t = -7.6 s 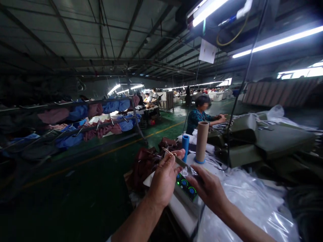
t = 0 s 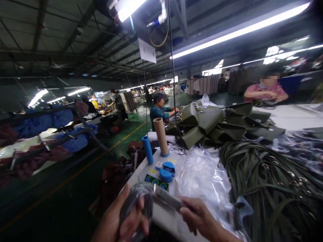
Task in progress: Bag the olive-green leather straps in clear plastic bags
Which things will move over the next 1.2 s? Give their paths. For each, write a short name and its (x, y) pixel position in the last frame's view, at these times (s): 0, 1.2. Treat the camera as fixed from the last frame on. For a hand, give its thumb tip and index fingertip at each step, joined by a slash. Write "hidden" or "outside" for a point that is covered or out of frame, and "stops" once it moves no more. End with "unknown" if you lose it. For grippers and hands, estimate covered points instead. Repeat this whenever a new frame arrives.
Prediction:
olive strap in clear plastic sleeve: (139, 197) (177, 223)
left hand: (130, 187)/(141, 206) (183, 236)/outside
right hand: (180, 213)/(173, 211) (202, 190)/(185, 195)

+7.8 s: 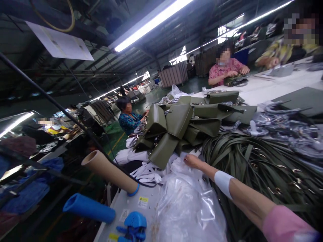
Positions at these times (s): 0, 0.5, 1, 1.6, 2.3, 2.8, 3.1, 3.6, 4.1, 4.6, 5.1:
white plastic tie tag: hidden (194, 150) (195, 185) outside outside outside outside outside outside outside outside

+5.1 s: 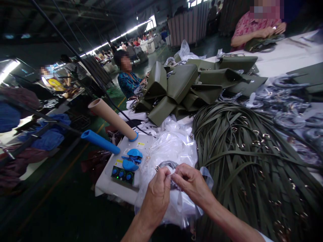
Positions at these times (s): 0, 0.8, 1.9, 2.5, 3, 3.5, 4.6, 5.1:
olive strap in clear plastic sleeve: (168, 169) (167, 172) (183, 189) (222, 153) (253, 125) hidden hidden hidden
white plastic tie tag: (171, 173) (171, 175) hidden hidden (269, 97) hidden hidden hidden
olive strap with metal clasp: hidden hidden (246, 152) (246, 152) (246, 152) (217, 159) (192, 189) (191, 187)
left hand: (168, 178)/(171, 178) (167, 184)/(171, 184) (183, 209)/(188, 208) unknown
right hand: (173, 175)/(181, 186) (174, 172)/(173, 178) (171, 149)/(172, 155) (175, 169)/(172, 168) (271, 92)/(267, 98) (226, 162)/(224, 161) (217, 163)/(214, 163) unknown

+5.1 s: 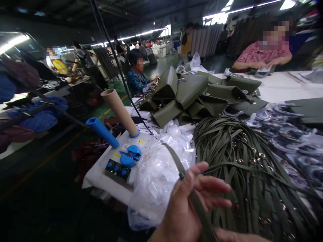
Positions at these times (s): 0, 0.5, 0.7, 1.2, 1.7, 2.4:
olive strap with metal clasp: (191, 191) (168, 181) (180, 187) (202, 206) (276, 210) (216, 185)
empty clear plastic sleeve: (200, 188) (200, 188) (200, 188) (200, 188) (200, 190) (196, 175)
left hand: (182, 173)/(199, 168) (177, 173)/(183, 181) (194, 183)/(197, 193) unknown

